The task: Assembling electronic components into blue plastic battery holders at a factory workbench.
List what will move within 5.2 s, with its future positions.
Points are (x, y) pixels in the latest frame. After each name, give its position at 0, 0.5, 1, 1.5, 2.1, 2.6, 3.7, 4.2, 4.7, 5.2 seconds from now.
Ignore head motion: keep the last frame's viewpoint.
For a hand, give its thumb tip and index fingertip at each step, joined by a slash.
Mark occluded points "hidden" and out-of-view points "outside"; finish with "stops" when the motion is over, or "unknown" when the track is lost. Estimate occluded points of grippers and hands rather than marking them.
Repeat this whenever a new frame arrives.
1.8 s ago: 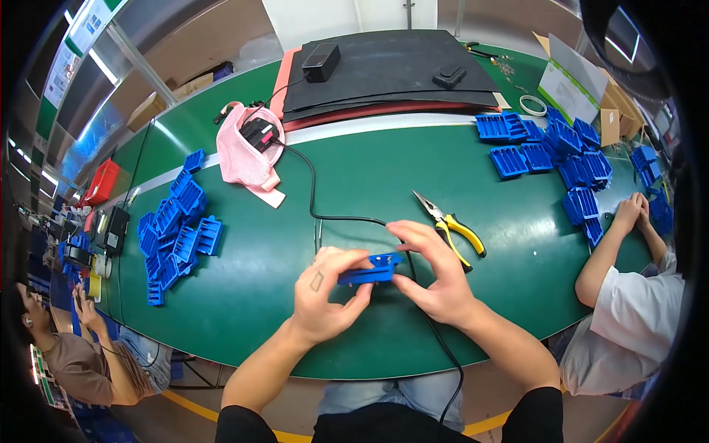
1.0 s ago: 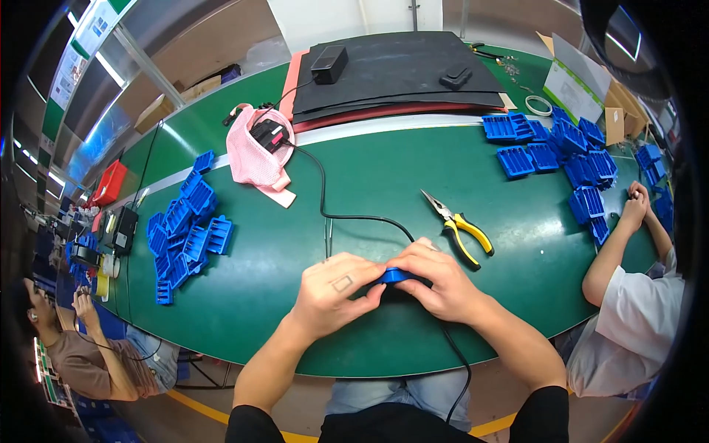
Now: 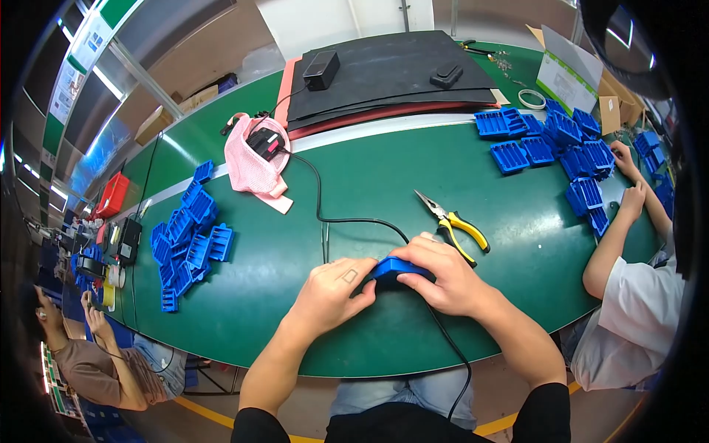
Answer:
blue plastic battery holder: (397, 270) (399, 251) (395, 262) (391, 277) (389, 291) (382, 301) (392, 276) (395, 283) (403, 291) (404, 293)
left hand: (371, 284)/(377, 263) (351, 268)/(356, 258) (374, 267)/(376, 239) (377, 276)/(382, 262) (379, 294)/(379, 280) (369, 309)/(378, 289) (397, 296)/(387, 287) (402, 299)/(389, 293) (398, 300)/(395, 286) (395, 300)/(394, 287)
right hand: (403, 279)/(396, 260) (414, 262)/(408, 242) (395, 281)/(399, 264) (381, 294)/(393, 281) (381, 305)/(391, 291) (383, 311)/(391, 297) (405, 277)/(397, 268) (405, 280)/(400, 275) (418, 293)/(406, 286) (420, 296)/(405, 287)

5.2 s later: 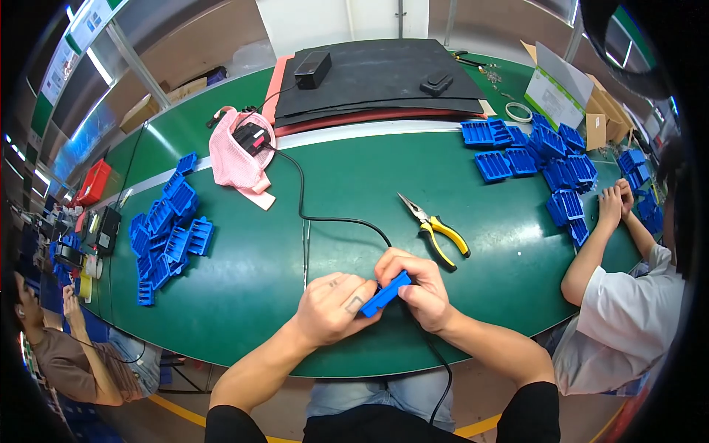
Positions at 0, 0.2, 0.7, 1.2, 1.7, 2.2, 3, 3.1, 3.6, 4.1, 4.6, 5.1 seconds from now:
blue plastic battery holder: (385, 295) (377, 275) (367, 265) (365, 272) (364, 274) (366, 275) (367, 260) (366, 261) stops
left hand: (375, 301)/(375, 288) (357, 290)/(371, 264) (350, 279)/(375, 262) (349, 270)/(355, 245) (348, 270)/(354, 252) (340, 267)/(354, 251) (348, 272)/(347, 252) (347, 271)/(343, 252) (344, 268)/(337, 248) (344, 267)/(335, 251) (345, 269)/(332, 255) (345, 270)/(338, 257)
right hand: (402, 297)/(386, 289) (399, 290)/(384, 248) (392, 268)/(376, 239) (379, 275)/(376, 248) (376, 280)/(373, 253) (377, 278)/(374, 255) (385, 269)/(383, 247) (384, 270)/(381, 248) (383, 273)/(378, 249) stops

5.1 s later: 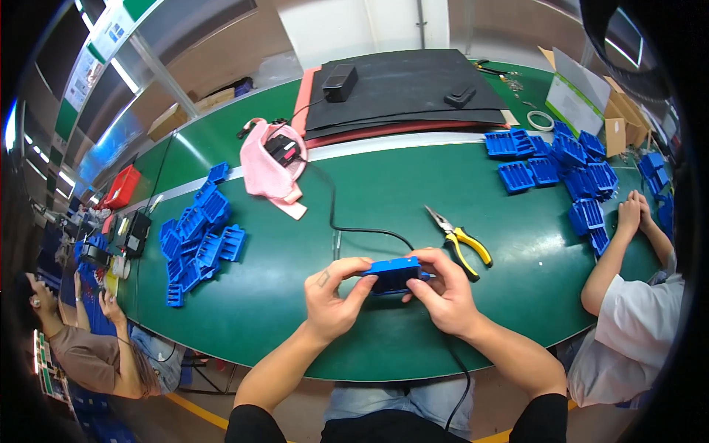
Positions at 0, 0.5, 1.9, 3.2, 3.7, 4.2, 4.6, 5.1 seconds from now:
left hand: (373, 278)/(367, 265) (375, 278)/(362, 259) (374, 278)/(368, 265) (387, 291)/(386, 245) (389, 292)/(382, 243) (411, 308)/(398, 243) (407, 310)/(398, 248) (395, 301)/(395, 249)
right hand: (409, 284)/(405, 261) (413, 284)/(408, 263) (412, 285)/(407, 264) (411, 264)/(400, 245) (409, 258)/(398, 257) (406, 264)/(392, 267) (407, 271)/(395, 267) (407, 274)/(399, 277)

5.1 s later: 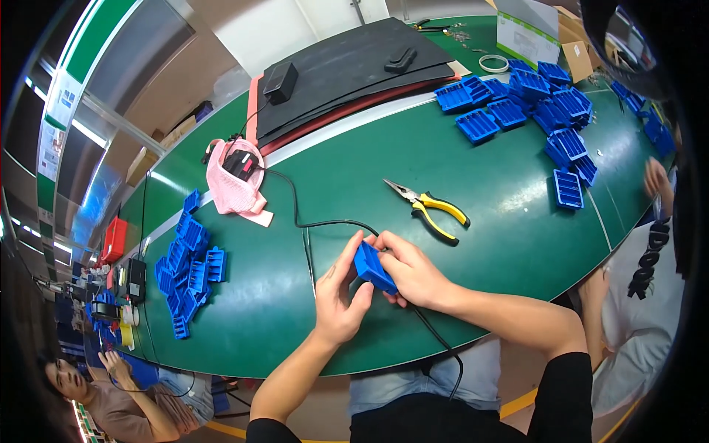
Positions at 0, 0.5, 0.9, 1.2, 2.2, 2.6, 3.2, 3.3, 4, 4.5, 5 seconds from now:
blue plastic battery holder: (374, 269) (372, 272) (370, 271) (343, 279) (160, 272) stops
yellow and black needle-nose pliers: (421, 203) (421, 203) (421, 203) (421, 203) (405, 203) (391, 202) (404, 192) (401, 199) (375, 261) (388, 233) (373, 268)
blue plastic battery holder: (568, 189) (568, 189) (568, 189) (568, 189) (568, 189) (568, 189) (527, 211) (482, 222) (282, 240) (329, 252) (288, 242)
left hand: (371, 285)/(358, 233) (373, 283)/(359, 236) (374, 285)/(361, 236) (352, 297)/(331, 255) (163, 264)/(151, 259) (547, 232)/(557, 207) (511, 218)/(526, 181) (469, 229)/(483, 193) (305, 243)/(295, 229) (339, 264)/(338, 234) (315, 243)/(297, 220)
right hand: (380, 254)/(374, 260) (381, 257)/(370, 258) (380, 257)/(371, 253) (384, 257)/(374, 240) (410, 217)/(414, 201) (400, 213)/(404, 198) (407, 199)/(415, 194) (414, 202)/(418, 194) (380, 274)/(375, 286) (393, 248)/(368, 237) (374, 286)/(365, 285)

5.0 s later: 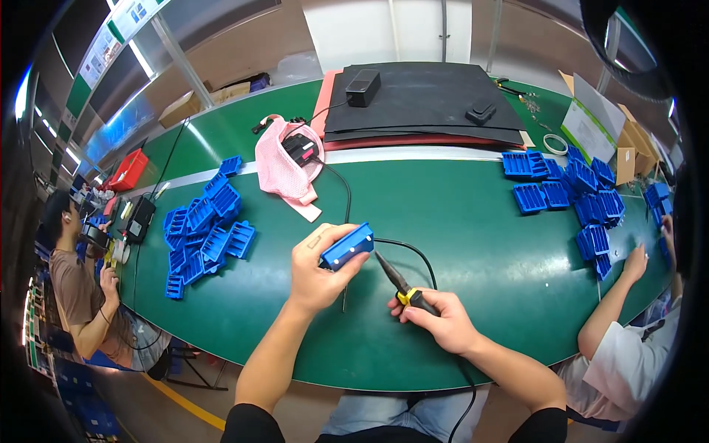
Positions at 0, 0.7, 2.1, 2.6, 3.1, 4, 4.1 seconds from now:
yellow and black needle-nose pliers: (408, 296) (405, 301) (399, 308) (401, 307) (414, 292) stops
blue plastic battery holder: (348, 247) (359, 254) (360, 256) (360, 255) (354, 254) (344, 250) (341, 249)
right hand: (405, 312)/(395, 308) (402, 318)/(399, 320) (401, 327)/(402, 327) (402, 327)/(403, 327) (412, 310)/(405, 310) (415, 311)/(419, 314) (416, 311)/(420, 311)

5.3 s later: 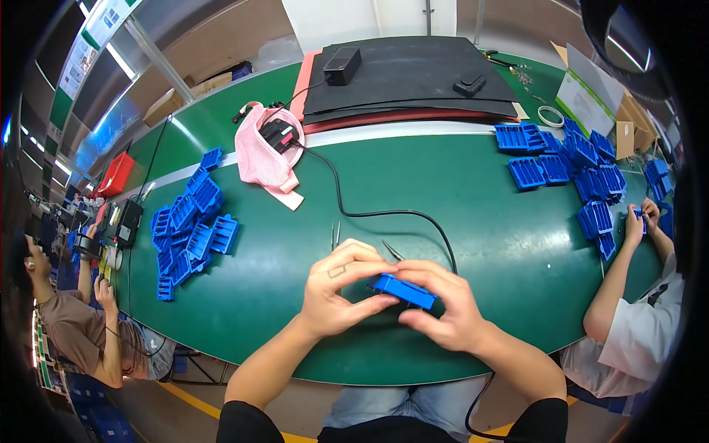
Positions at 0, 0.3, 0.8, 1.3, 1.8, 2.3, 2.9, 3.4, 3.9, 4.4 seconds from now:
blue plastic battery holder: (403, 291) (410, 279) (414, 302) (417, 293) (421, 286) (417, 306) (428, 289) (427, 289) (433, 275) (432, 276)
left hand: (394, 300)/(396, 270) (390, 286)/(387, 259) (393, 298)/(390, 272) (394, 294)/(394, 269) (390, 294)/(396, 272) (388, 315)/(387, 305) (395, 293)/(401, 283) (395, 291)/(398, 288) (398, 293)/(411, 258) (399, 294)/(411, 255)
right hand: (400, 316)/(397, 278) (406, 296)/(407, 272) (403, 306)/(403, 286) (401, 303)/(404, 285) (408, 299)/(410, 284) (408, 320)/(404, 307) (416, 301)/(411, 285) (414, 302)/(411, 291) (422, 283)/(418, 273) (427, 283)/(421, 268)

